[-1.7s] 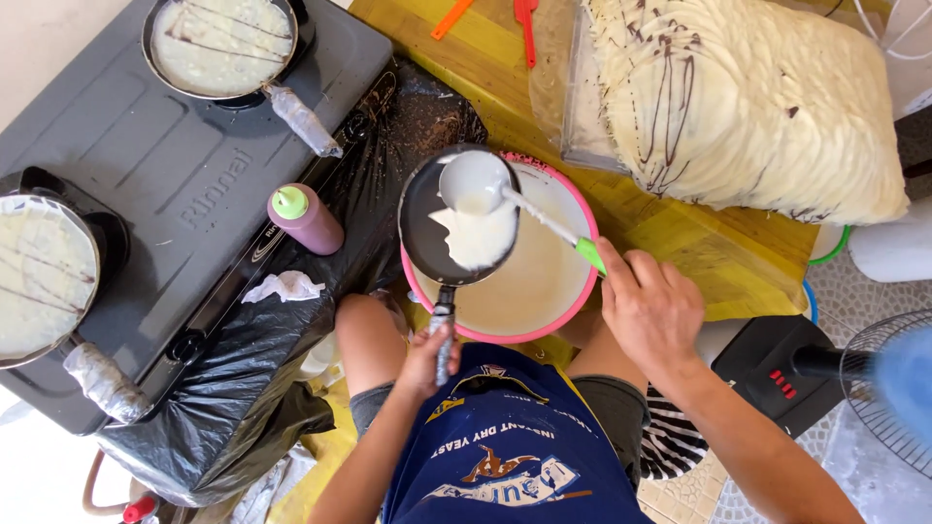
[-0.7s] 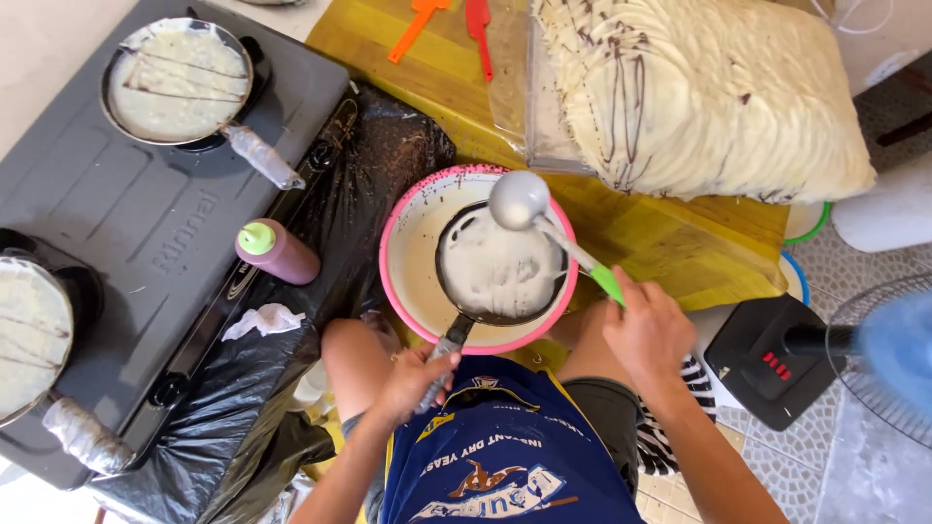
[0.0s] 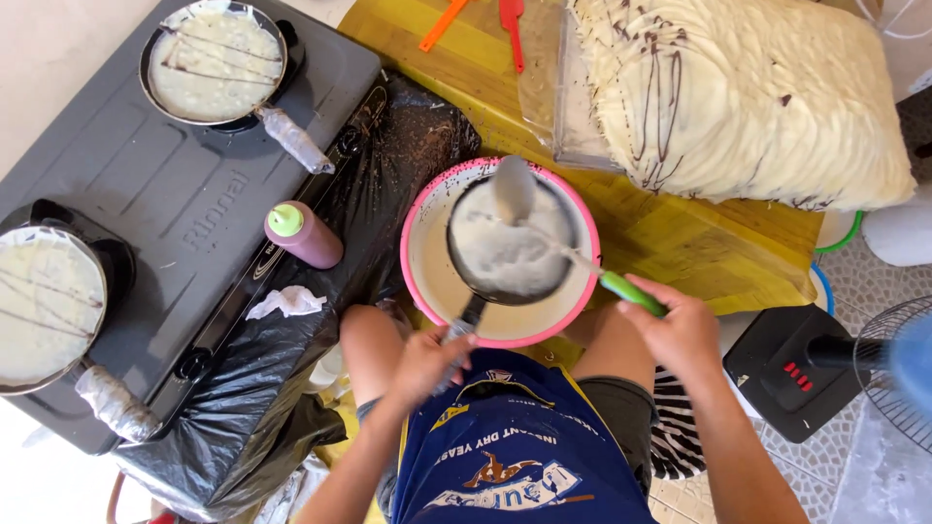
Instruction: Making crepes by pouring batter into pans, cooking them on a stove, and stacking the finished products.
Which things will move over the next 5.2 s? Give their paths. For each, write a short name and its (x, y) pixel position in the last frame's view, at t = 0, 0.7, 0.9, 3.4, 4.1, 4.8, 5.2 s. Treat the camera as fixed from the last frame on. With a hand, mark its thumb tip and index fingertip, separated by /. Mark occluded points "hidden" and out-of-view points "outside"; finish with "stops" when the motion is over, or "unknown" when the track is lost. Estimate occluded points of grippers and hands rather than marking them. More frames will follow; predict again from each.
small black frying pan with wrapped handle: (510, 240) (485, 263) (485, 253) (32, 305) stops
small black frying pan with wrapped handle: (38, 309) (38, 309) (38, 309) (674, 80) (206, 328) (427, 284) (498, 279)
metal ladle with green handle: (571, 253) (547, 317) (541, 317) (559, 332) stops
chocolate squeeze bottle with green cap: (304, 236) (304, 236) (304, 236) (304, 236) (304, 236) (497, 323) (565, 296)
left hand: (474, 338)/(466, 346) (415, 338)/(415, 343) (419, 338)/(417, 339) (250, 403)/(270, 419) (335, 431)/(323, 426) (418, 399)/(409, 417) (476, 386)/(466, 399)
right hand: (620, 310)/(627, 280) (569, 332)/(568, 334) (556, 334)/(567, 310) (723, 208)/(749, 155) (347, 306)/(355, 310) (462, 350)/(473, 298) (540, 331)/(556, 294)

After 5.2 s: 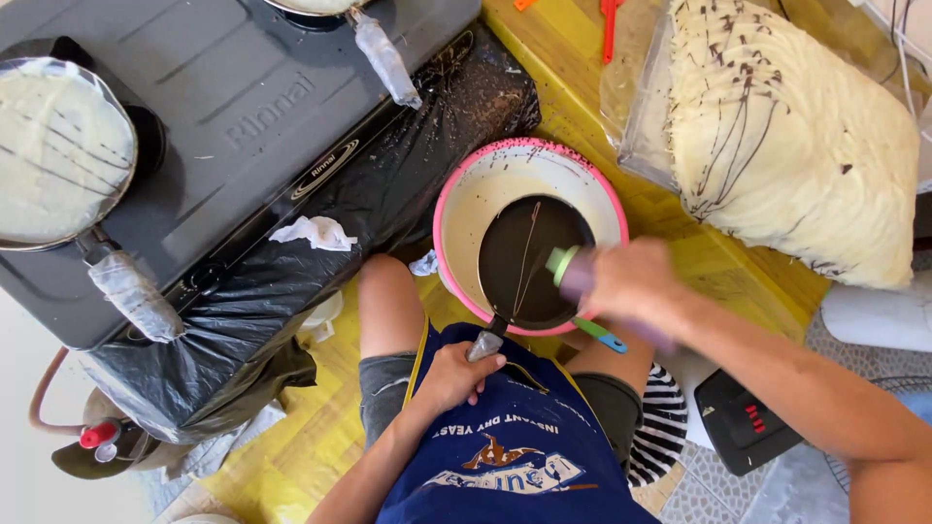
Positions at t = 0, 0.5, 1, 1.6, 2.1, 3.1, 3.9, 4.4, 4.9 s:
small black frying pan with wrapped handle: (537, 262) (355, 202) (424, 214) (495, 225) (526, 211) (556, 181) (574, 226) (581, 232) (540, 214)
metal ladle with green handle: (594, 330) (594, 330) (594, 330) (624, 281) (635, 253) (620, 233) (648, 249) (655, 239) (609, 282)
chocolate squeeze bottle with green cap: (612, 295) (503, 189) (348, 176) stops
left hand: (501, 361)/(485, 371) (384, 353)/(376, 370) unknown
right hand: (582, 324)/(601, 292) (479, 201)/(508, 155) (420, 248)/(437, 205) (644, 300)/(644, 298) (662, 303)/(657, 275) (669, 293)/(660, 262) (691, 317)/(698, 284) (696, 304)/(709, 276) (643, 321)/(642, 300)

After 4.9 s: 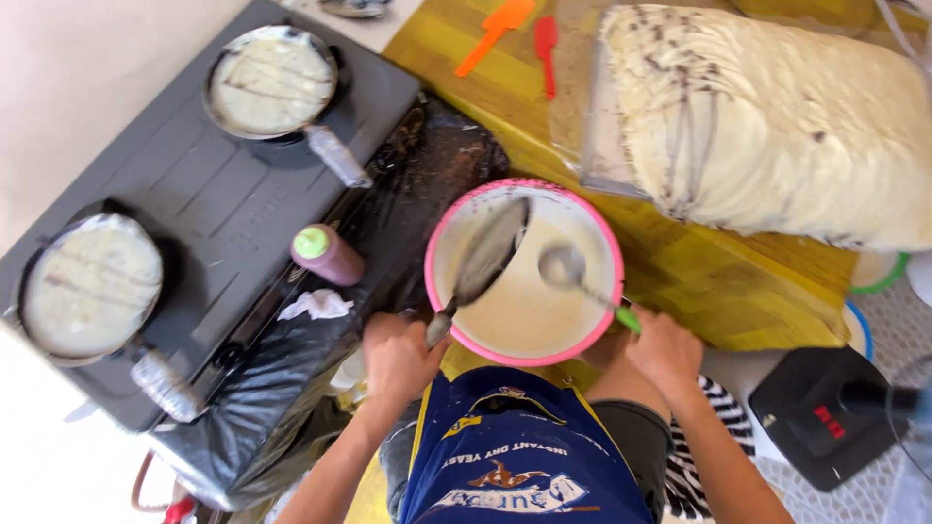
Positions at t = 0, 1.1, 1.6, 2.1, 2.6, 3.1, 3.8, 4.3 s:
small black frying pan with wrapped handle: (491, 252) (485, 281) (302, 79) (266, 85) (266, 94) stops
small black frying pan with wrapped handle: (271, 82) (271, 82) outside (616, 202) (709, 163) (712, 159) (716, 150) (730, 67)
metal ladle with green handle: (599, 298) (582, 342) stops
left hand: (456, 326)/(421, 339) (473, 351)/(469, 370) (348, 157)/(362, 176) (296, 144)/(328, 161) (478, 301)/(503, 320) (488, 319)/(505, 331) (488, 333)/(506, 344) (496, 333)/(511, 345)
right hand: (631, 332)/(631, 311) (362, 170)/(374, 167) (440, 93)/(411, 102) (661, 310)/(637, 303) (735, 284)/(762, 243) (754, 282)/(773, 230) (752, 273)/(784, 221) (798, 189)/(811, 160)

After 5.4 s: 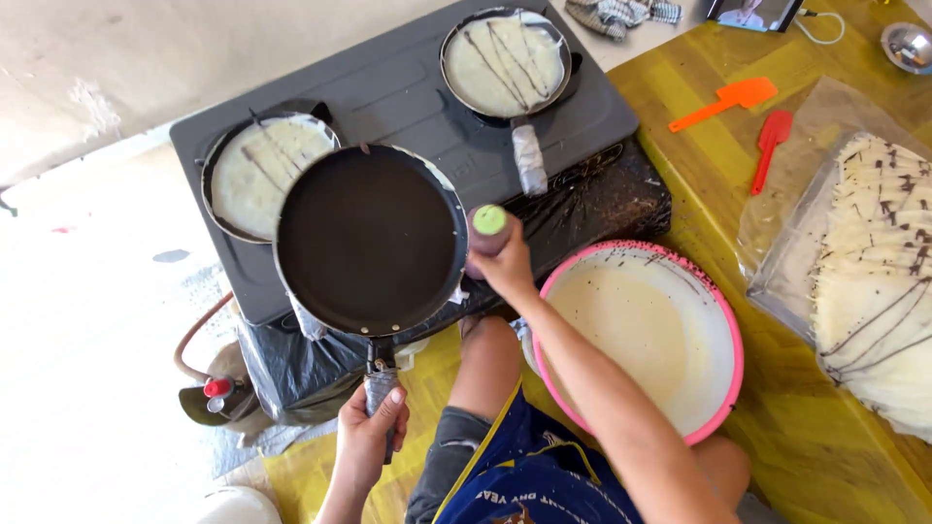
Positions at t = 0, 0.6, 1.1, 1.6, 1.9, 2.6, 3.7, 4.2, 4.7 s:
small black frying pan with wrapped handle: (371, 240) (629, 362) (610, 339) (372, 254) (550, 308) (623, 327) (653, 286) (670, 370) (691, 370)
metal ladle with green handle: (683, 448) (683, 448) (683, 448) (683, 448) (671, 445) (745, 442) (766, 406) (740, 401) (784, 419)
chocolate squeeze bottle with green cap: (488, 237) (710, 427) (751, 384) (512, 233) stops
left hand: (402, 389)/(401, 402) (566, 440)/(549, 457) (540, 426)/(530, 446) (409, 410)/(407, 430) (494, 426)/(474, 444) (562, 374)/(530, 375) (606, 386)/(601, 410) (619, 402)/(593, 422) (608, 428)/(590, 447)
right hand: (470, 252)/(502, 214) (663, 423)/(689, 382) (697, 359)/(745, 339) (492, 259)/(542, 216) (661, 429)/(658, 417) (794, 508)/(789, 481) (828, 507)/(818, 467) (762, 481)/(777, 452) (815, 509)/(838, 483)

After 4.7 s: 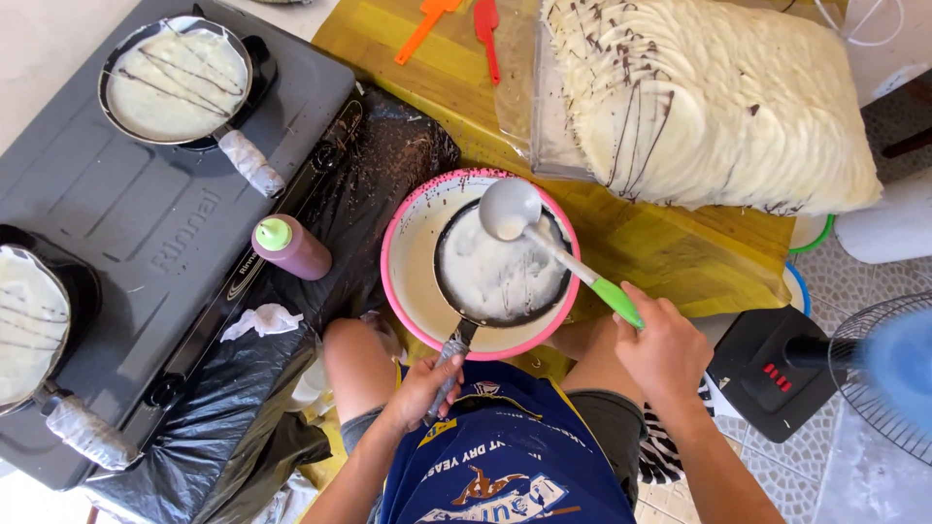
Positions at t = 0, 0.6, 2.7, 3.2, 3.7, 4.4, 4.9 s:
small black frying pan with wrapped handle: (25, 326) (25, 326) (576, 60) outside outside (124, 388) (389, 299)
small black frying pan with wrapped handle: (502, 263) (487, 264) (5, 325) stops
metal ladle with green handle: (568, 262) (535, 325) (552, 333) stops
chocolate squeeze bottle with green cap: (291, 247) (291, 247) (291, 247) (291, 247) (291, 247) (291, 247) (450, 317)
left hand: (459, 355)/(458, 379) (411, 346)/(392, 360) unknown
right hand: (625, 315)/(629, 285) (563, 347)/(559, 336) (584, 173)/(579, 173) (629, 54)/(638, 25) (567, 50)/(593, 30) (293, 289)/(328, 218) (406, 357)/(418, 300)

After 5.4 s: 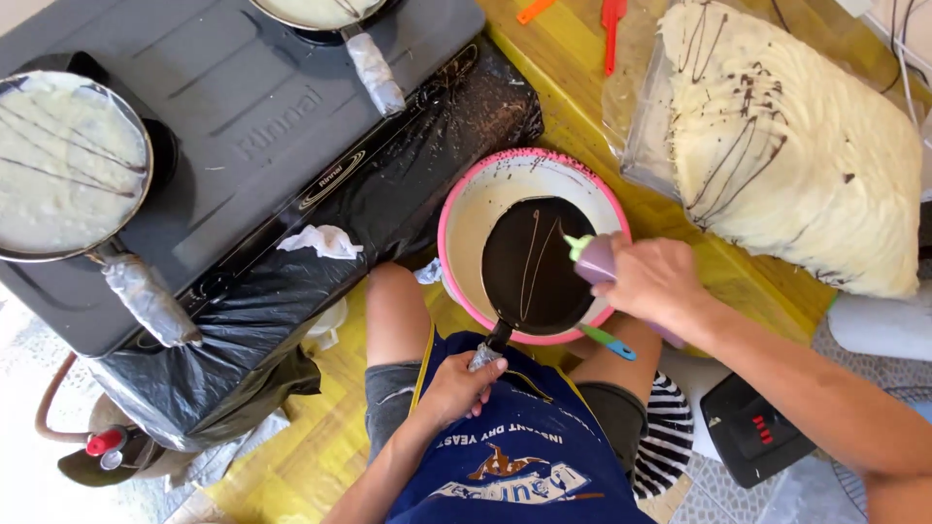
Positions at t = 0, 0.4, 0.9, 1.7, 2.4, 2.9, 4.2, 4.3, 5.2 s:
small black frying pan with wrapped handle: (540, 266) (431, 216) (213, 261) (504, 227) (506, 204) (523, 185) (604, 254) (598, 247) (569, 233)
metal ladle with green handle: (601, 338) (601, 338) (601, 338) (627, 298) (615, 250) (631, 249) (656, 278) (641, 296) (587, 319)
chocolate squeeze bottle with green cap: (623, 285) (567, 217) (357, 183) stops
left hand: (505, 360)/(487, 379) (427, 352)/(418, 377) (340, 413)/(339, 412) (456, 307)/(422, 314) (470, 280)/(461, 306) (501, 298)/(500, 314) (540, 342)/(527, 358) (541, 336)/(528, 353) (462, 296)/(457, 303)
right hand: (596, 291)/(619, 246) (535, 213)/(578, 187) (380, 226)/(415, 169) (670, 330)/(681, 325) (666, 304)/(666, 277) (691, 313)/(687, 285) (693, 340)/(707, 316) (681, 359)/(692, 332) (608, 334)/(603, 333)

